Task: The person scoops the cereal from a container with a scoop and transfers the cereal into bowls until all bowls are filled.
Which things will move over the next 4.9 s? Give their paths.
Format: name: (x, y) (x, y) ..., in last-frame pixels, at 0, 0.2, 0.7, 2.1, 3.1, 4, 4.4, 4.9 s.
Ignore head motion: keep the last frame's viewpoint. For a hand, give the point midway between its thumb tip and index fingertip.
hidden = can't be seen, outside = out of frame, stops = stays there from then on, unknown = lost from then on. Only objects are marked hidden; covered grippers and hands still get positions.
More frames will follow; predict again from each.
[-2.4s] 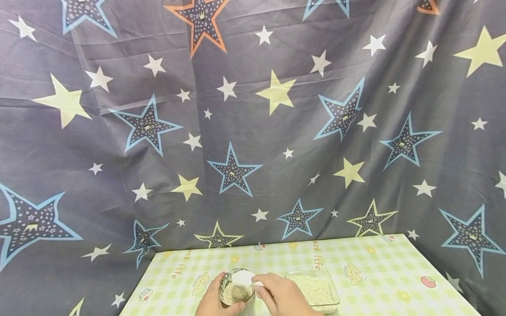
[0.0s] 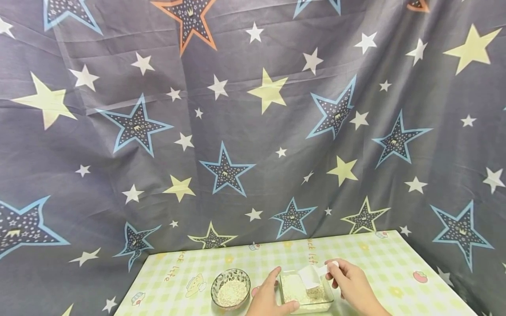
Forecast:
white plastic scoop: (313, 276) (314, 278) (314, 277) (315, 274) (319, 266) (280, 264) (262, 269) (248, 279)
left hand: (282, 281) (283, 282) (283, 282) (283, 283) (257, 274) (224, 284) stops
right hand: (318, 262) (317, 262) (322, 263) (328, 270) (332, 263) (296, 255) (276, 259) (257, 265)

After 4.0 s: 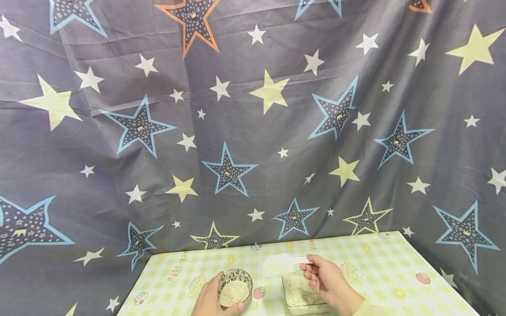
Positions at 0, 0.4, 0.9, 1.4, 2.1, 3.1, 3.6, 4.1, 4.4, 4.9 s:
white plastic scoop: (282, 264) (264, 269) (250, 279) (245, 282) (241, 278) (318, 264) (319, 278) (321, 274) (316, 275) (311, 275)
left hand: (226, 284) (226, 283) (225, 283) (225, 284) (225, 283) (235, 282) (278, 287) (284, 282) stops
right hand: (298, 256) (278, 259) (259, 266) (246, 278) (243, 281) (330, 255) (322, 259) (319, 262) (316, 263) (315, 261)

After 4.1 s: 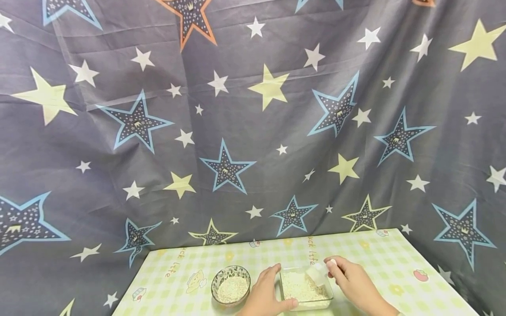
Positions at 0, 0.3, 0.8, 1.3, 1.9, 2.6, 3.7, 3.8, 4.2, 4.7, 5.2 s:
white plastic scoop: (319, 271) (314, 272) (309, 272) (313, 281) (311, 283) (320, 269) (313, 265) (311, 264) (297, 262) (280, 261) (259, 269)
left hand: (282, 279) (282, 279) (282, 279) (281, 279) (282, 280) (282, 280) (255, 270) (246, 270) (224, 278) stops
right hand: (317, 260) (314, 260) (313, 258) (319, 268) (319, 279) (335, 275) (329, 266) (326, 265) (312, 259) (297, 255) (273, 261)

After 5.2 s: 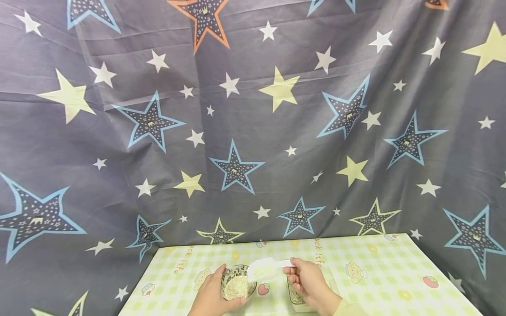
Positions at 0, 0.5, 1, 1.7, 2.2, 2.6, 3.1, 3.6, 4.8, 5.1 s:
white plastic scoop: (266, 269) (256, 276) (245, 277) (243, 270) (242, 277) (254, 265) (312, 259) (327, 274) stops
left hand: (228, 278) (229, 279) (229, 279) (228, 279) (228, 279) (229, 279) (229, 280) (269, 282) (292, 281) (291, 280)
right hand: (281, 261) (268, 265) (252, 264) (245, 274) (245, 282) (262, 256) (325, 251) (337, 257) (318, 271) (322, 264)

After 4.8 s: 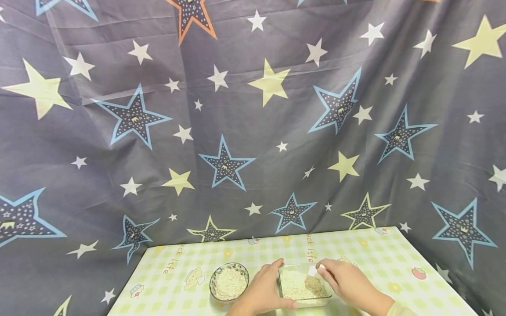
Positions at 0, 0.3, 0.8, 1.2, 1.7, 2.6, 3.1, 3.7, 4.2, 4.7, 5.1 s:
white plastic scoop: (314, 271) (317, 271) (317, 277) (315, 281) (317, 277) (319, 267) (316, 265) (301, 260) (274, 258) (253, 266) (243, 270)
left hand: (283, 278) (282, 277) (282, 278) (282, 278) (282, 278) (276, 272) (225, 273) (221, 279) stops
right hand: (310, 268) (314, 261) (323, 263) (325, 269) (330, 270) (334, 265) (332, 260) (315, 255) (290, 252) (267, 257) (257, 258)

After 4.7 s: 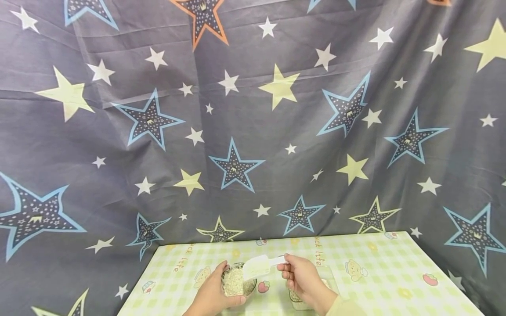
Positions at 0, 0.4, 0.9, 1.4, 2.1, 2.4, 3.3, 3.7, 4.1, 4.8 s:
white plastic scoop: (261, 266) (252, 269) (248, 272) (245, 273) (242, 269) (241, 273) (266, 258) (310, 260) (327, 272) (306, 282)
left hand: (229, 276) (229, 276) (230, 276) (230, 276) (229, 276) (229, 276) (230, 276) (231, 276) (266, 280) (289, 280)
right hand: (275, 257) (265, 258) (257, 259) (250, 260) (242, 274) (242, 281) (271, 260) (316, 252) (336, 259) (316, 265)

